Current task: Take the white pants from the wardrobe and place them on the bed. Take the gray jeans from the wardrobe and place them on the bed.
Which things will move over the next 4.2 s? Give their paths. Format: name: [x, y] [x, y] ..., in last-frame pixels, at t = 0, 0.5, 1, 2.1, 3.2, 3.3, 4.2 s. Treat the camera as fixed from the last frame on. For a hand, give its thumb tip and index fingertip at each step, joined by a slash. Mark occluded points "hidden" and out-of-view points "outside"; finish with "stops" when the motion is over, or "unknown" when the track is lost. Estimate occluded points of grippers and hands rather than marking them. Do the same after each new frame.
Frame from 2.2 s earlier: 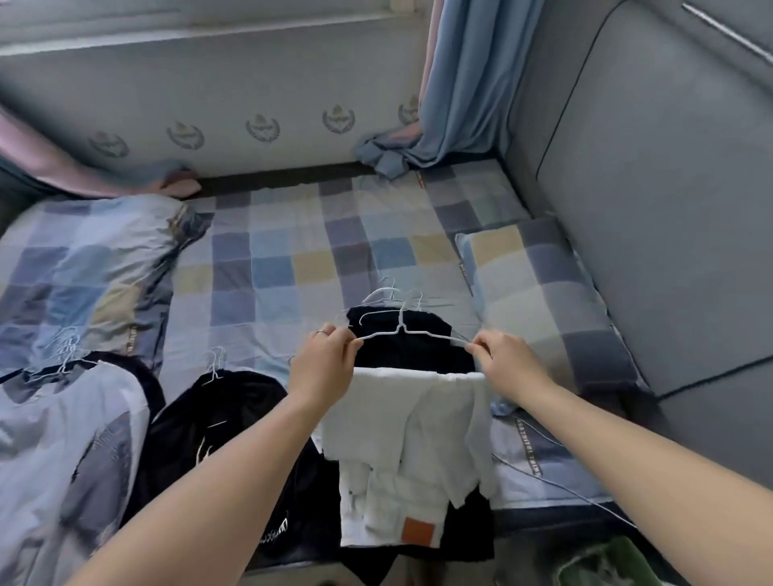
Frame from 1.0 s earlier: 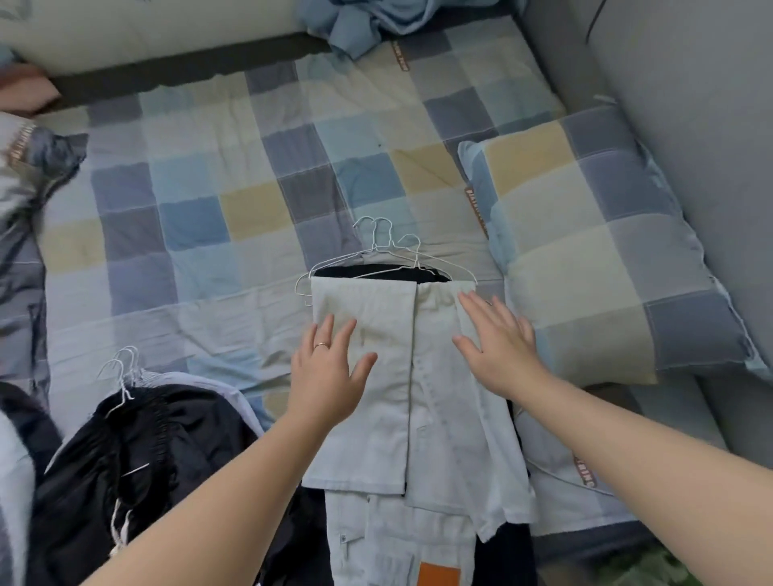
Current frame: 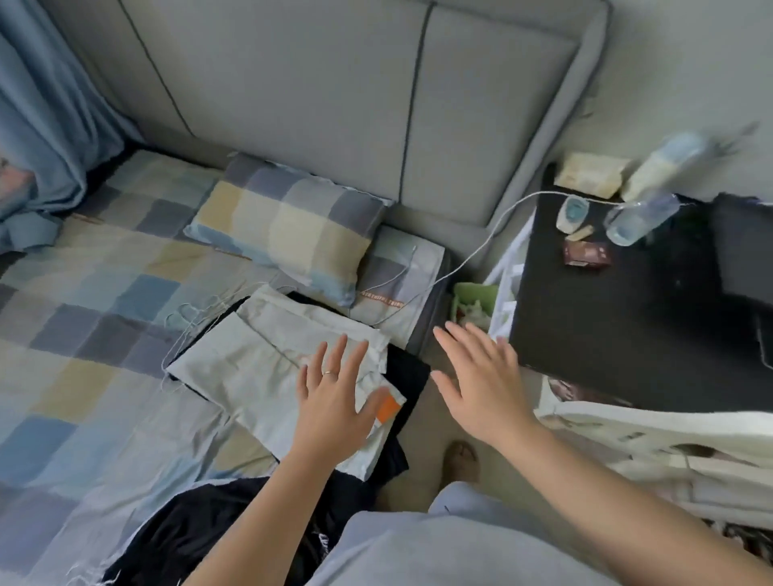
left hand: [385, 384]/[365, 339] [699, 468]/[688, 401] outside unknown
right hand: [438, 370]/[438, 332] [754, 511]/[768, 473] outside unknown

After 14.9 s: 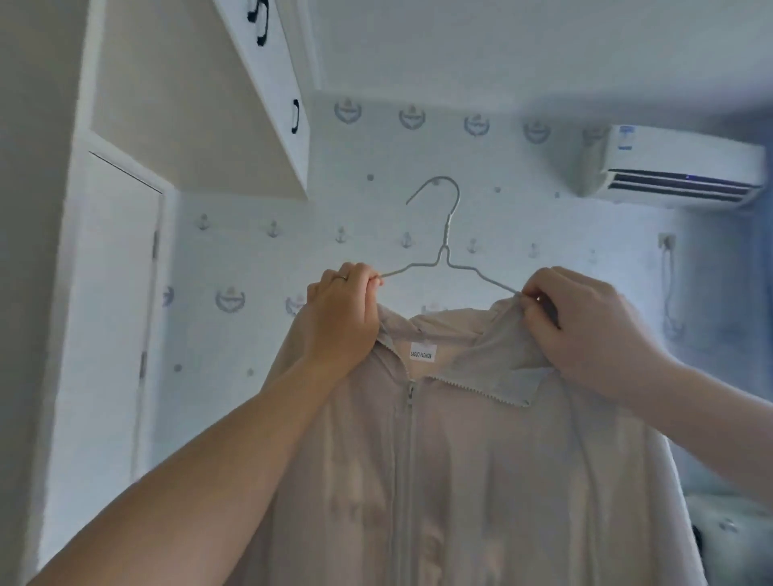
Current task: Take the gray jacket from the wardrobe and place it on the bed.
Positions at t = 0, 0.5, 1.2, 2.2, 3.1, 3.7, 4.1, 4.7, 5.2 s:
gray zip jacket on a hanger: [453, 477] outside [542, 571] outside outside outside outside outside hidden
left hand: [365, 280]/[372, 287] [441, 421]/[444, 423] [539, 444]/[542, 449] [695, 539]/[699, 544] outside outside outside outside outside
right hand: [528, 296]/[527, 306] [539, 450]/[538, 455] [606, 491]/[607, 494] outside outside outside outside outside outside

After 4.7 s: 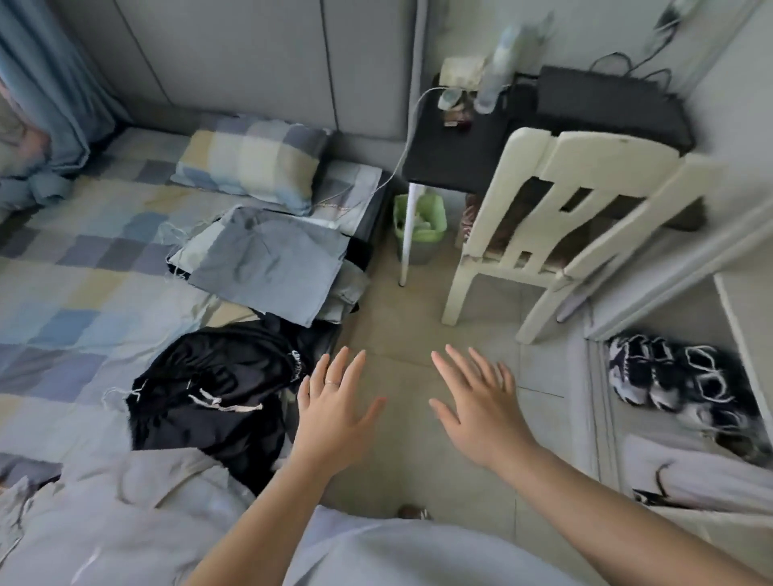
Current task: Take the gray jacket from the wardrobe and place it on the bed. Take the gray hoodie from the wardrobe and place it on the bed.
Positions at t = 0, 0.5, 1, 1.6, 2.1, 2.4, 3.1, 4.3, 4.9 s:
left hand: [382, 395]/[362, 348] [577, 304]/[574, 270] outside outside unknown
right hand: [435, 395]/[436, 353] [619, 330]/[641, 304] outside outside unknown

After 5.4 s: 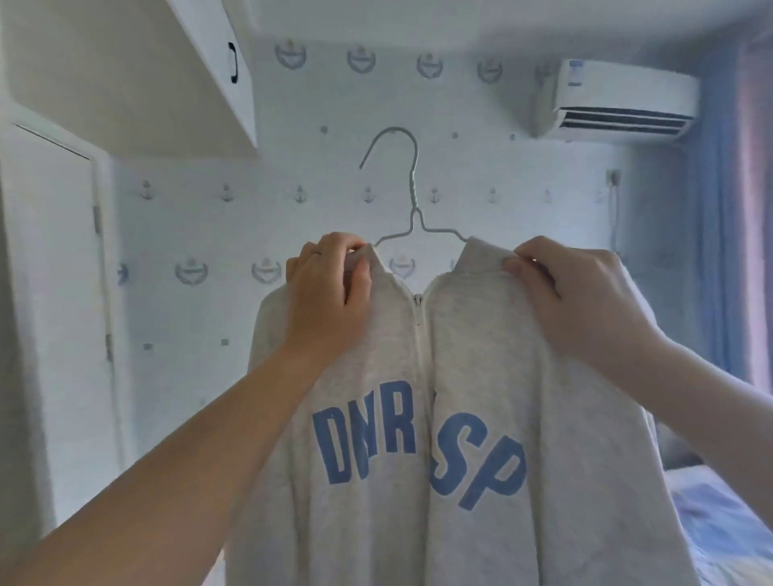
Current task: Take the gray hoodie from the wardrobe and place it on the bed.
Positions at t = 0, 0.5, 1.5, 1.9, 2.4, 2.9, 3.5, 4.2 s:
gray hoodie with blue letters on a hanger: [435, 465] outside [560, 494] [606, 521] [617, 529] outside [620, 573] [620, 573]
left hand: [359, 259]/[362, 256] [545, 384]/[537, 397] [552, 399]/[546, 401] [594, 425]/[590, 429] [635, 453]/[632, 456] [655, 515]/[654, 519] [658, 520]/[662, 517] [703, 562]/[732, 561]
right hand: [515, 258]/[514, 271] [688, 417]/[688, 430] [611, 435]/[617, 445] [657, 465]/[660, 470] [694, 488]/[696, 495] [719, 564]/[720, 570] [692, 542]/[713, 552] outside

